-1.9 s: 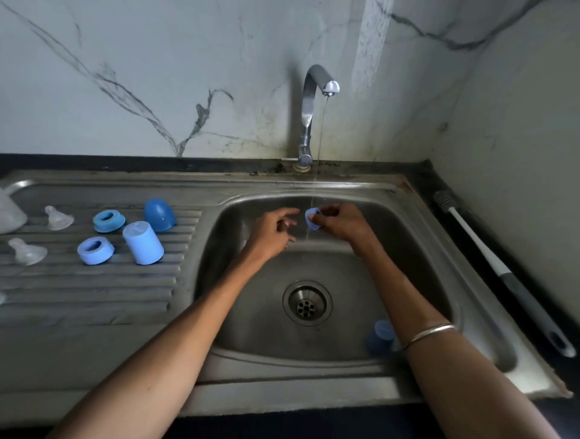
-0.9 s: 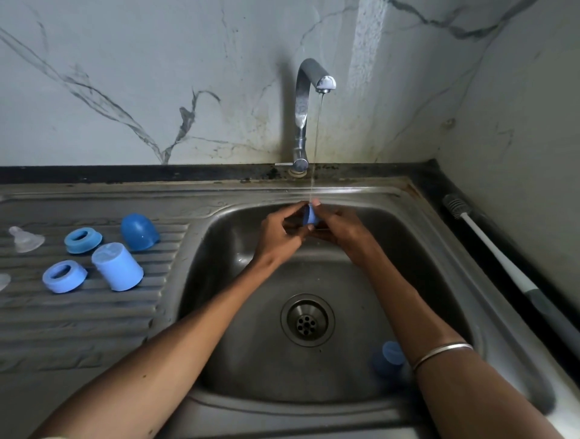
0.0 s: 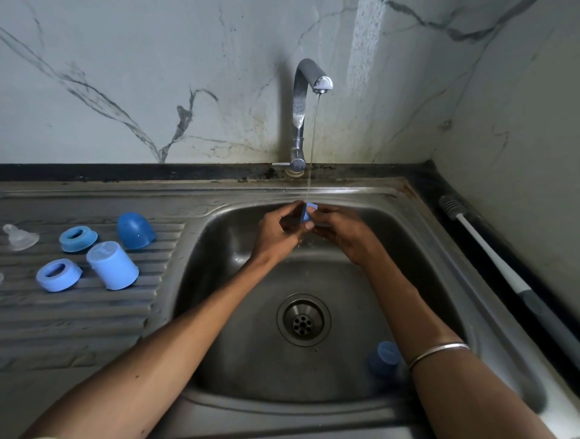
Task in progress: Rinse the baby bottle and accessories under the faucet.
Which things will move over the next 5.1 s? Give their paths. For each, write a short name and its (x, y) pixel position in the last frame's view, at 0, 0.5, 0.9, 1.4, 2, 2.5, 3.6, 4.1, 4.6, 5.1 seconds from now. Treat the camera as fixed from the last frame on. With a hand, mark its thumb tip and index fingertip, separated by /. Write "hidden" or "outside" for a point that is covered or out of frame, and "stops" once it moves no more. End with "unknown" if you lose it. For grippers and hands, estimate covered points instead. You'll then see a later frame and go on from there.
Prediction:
periwinkle blue bottle collar ring: (309, 212) (308, 212) (310, 211) (309, 215) (310, 216) (305, 214) (304, 219) (301, 233) (280, 244) (141, 278)
left hand: (311, 225)/(305, 203) (299, 222)/(302, 209) (295, 217)/(303, 213) (308, 224)/(305, 201) (307, 227)/(308, 202) (303, 221)/(301, 206) (289, 217)/(303, 219) (274, 238)/(282, 227) (218, 273)/(232, 245) (65, 313)/(96, 302)
right hand: (310, 212)/(306, 208) (307, 222)/(307, 206) (304, 226)/(313, 201) (311, 217)/(311, 206) (312, 229)/(310, 207) (300, 230)/(304, 210) (298, 230)/(307, 208) (294, 244)/(298, 224) (274, 264)/(282, 239) (129, 310)/(145, 274)

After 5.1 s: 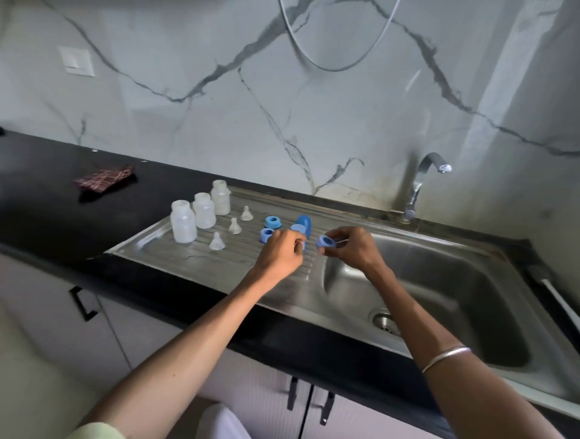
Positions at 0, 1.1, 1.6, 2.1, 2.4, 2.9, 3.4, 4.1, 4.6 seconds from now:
periwinkle blue bottle collar ring: (325, 242) (251, 249) stops
light blue cylindrical bottle cap: (460, 360) (460, 360) (460, 360) (460, 360) (460, 360) (460, 360) (457, 363) (416, 266) (413, 243)
left hand: (295, 244)/(303, 246) (228, 248)/(239, 230) (278, 242)/(295, 232) (385, 259)/(396, 251) (400, 278)/(408, 276) (424, 309)/(424, 311) (424, 323)/(415, 327) (402, 281)/(404, 261) (408, 255)/(403, 241)
right hand: (321, 253)/(327, 241) (249, 259)/(255, 239) (309, 253)/(303, 243) (403, 272)/(398, 265) (429, 301)/(418, 297) (442, 347)/(451, 348) (450, 366)/(449, 363) (416, 268)/(416, 262) (415, 244)/(415, 242)

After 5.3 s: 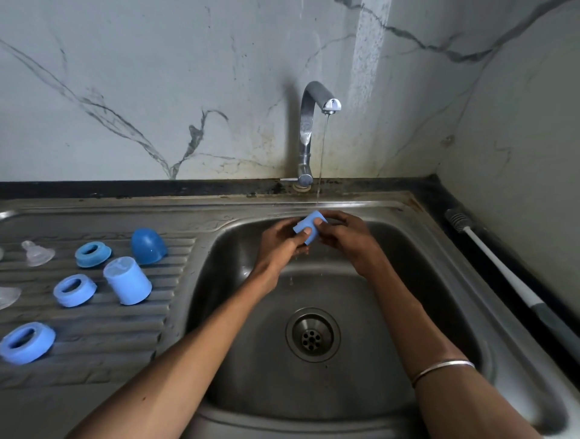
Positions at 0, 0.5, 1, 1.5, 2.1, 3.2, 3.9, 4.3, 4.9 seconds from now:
light blue cylindrical bottle cap: (310, 227) (312, 224) (311, 226) (314, 229) (309, 227) (325, 223) (311, 219) (309, 218) (315, 218)
left hand: (309, 230)/(304, 222) (303, 221)/(309, 231) (305, 235)/(309, 231) (307, 235)/(311, 225) (305, 237)/(307, 225) (304, 235)/(310, 224) (300, 233)/(305, 229) (308, 233)/(292, 211) (310, 234)/(311, 222)
right hand: (316, 223)/(317, 214) (316, 220)/(317, 217) (310, 228)/(316, 210) (305, 225)/(314, 212) (307, 229)/(316, 211) (321, 222)/(325, 213) (316, 222)/(319, 207) (308, 217)/(317, 202) (309, 220)/(322, 206)

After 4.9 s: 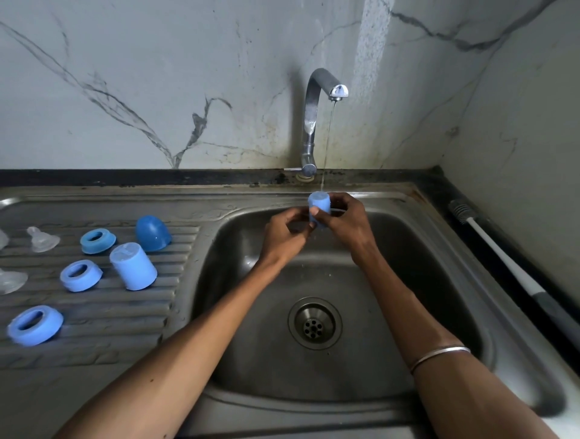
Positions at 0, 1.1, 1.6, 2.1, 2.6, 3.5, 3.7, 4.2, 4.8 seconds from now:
light blue cylindrical bottle cap: (319, 207) (325, 211) (212, 267) (96, 314) (104, 310) stops
left hand: (313, 224)/(315, 212) (262, 254)/(272, 236) (130, 288)/(154, 276) outside/(1, 316) outside/(6, 309) (265, 254)/(267, 236) (299, 248)/(299, 229) (295, 218)/(295, 203) (284, 217)/(287, 200)
right hand: (313, 209)/(326, 196) (317, 214)/(329, 193) (203, 269)/(224, 244) (76, 328)/(108, 282) (90, 333)/(111, 285) (308, 261)/(300, 247) (340, 254)/(332, 239) (337, 191)/(322, 179) (297, 172)/(303, 164)

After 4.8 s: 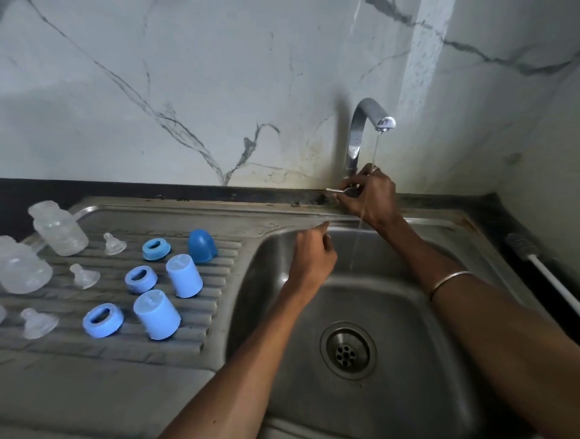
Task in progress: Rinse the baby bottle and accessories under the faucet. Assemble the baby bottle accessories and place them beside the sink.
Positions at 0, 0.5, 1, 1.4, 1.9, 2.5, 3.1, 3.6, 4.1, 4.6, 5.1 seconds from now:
teal bottle collar ring: (156, 248) (156, 248) (156, 248) (156, 248) (156, 248) (156, 248) (149, 251) (148, 229) (187, 188) (289, 188) (289, 216)
clear silicone bottle nipple: (114, 244) (114, 244) (114, 244) (114, 244) (114, 244) (114, 244) (116, 235) (119, 227) (167, 190) (264, 194) (301, 219)
left hand: (322, 239)/(326, 222) (329, 239)/(331, 222) (332, 244)/(335, 230) (288, 255)/(294, 238) (129, 250)/(153, 246) (58, 242)/(71, 229) (101, 241)/(105, 228) (98, 224)/(107, 217) (160, 186)/(153, 184) (274, 212)/(260, 186) (276, 230)/(276, 210)
right hand: (338, 195)/(345, 187) (350, 181)/(354, 182) (376, 212)/(368, 206) (350, 220)/(339, 216) (211, 237)/(200, 233) (136, 244)/(132, 229) (147, 258)/(138, 243) (140, 239)/(139, 217) (181, 204)/(188, 175) (280, 206)/(293, 174) (283, 230)/(295, 208)

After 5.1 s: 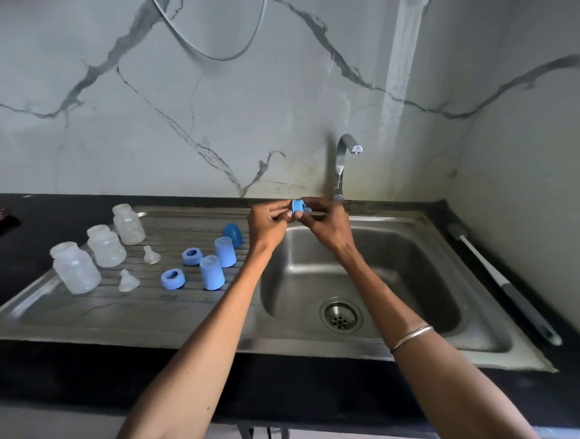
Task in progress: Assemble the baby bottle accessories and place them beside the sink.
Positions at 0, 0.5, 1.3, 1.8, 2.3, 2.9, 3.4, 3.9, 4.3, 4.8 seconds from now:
teal bottle collar ring: (298, 207) (287, 220) (298, 223) (299, 227) (295, 233) (293, 232) (295, 231) (294, 237) (292, 234) (298, 228)
clear silicone bottle nipple: (306, 209) (296, 221) hidden hidden hidden hidden hidden (305, 232) (303, 230) (308, 227)
left hand: (291, 215)/(290, 203) (285, 224)/(281, 218) (307, 227)/(301, 215) (304, 231)/(300, 220) (294, 238)/(298, 225) (294, 240)/(301, 227) (297, 241)/(304, 227) (294, 246)/(301, 229) (289, 247)/(301, 228) (295, 243)/(303, 226)
right hand: (296, 213)/(303, 201) (284, 230)/(294, 215) (307, 228)/(307, 226) (309, 231)/(309, 231) (300, 234)/(300, 227) (300, 229)/(296, 221) (303, 234)/(301, 226) (301, 234)/(299, 227) (299, 232)/(295, 224) (304, 231)/(303, 221)

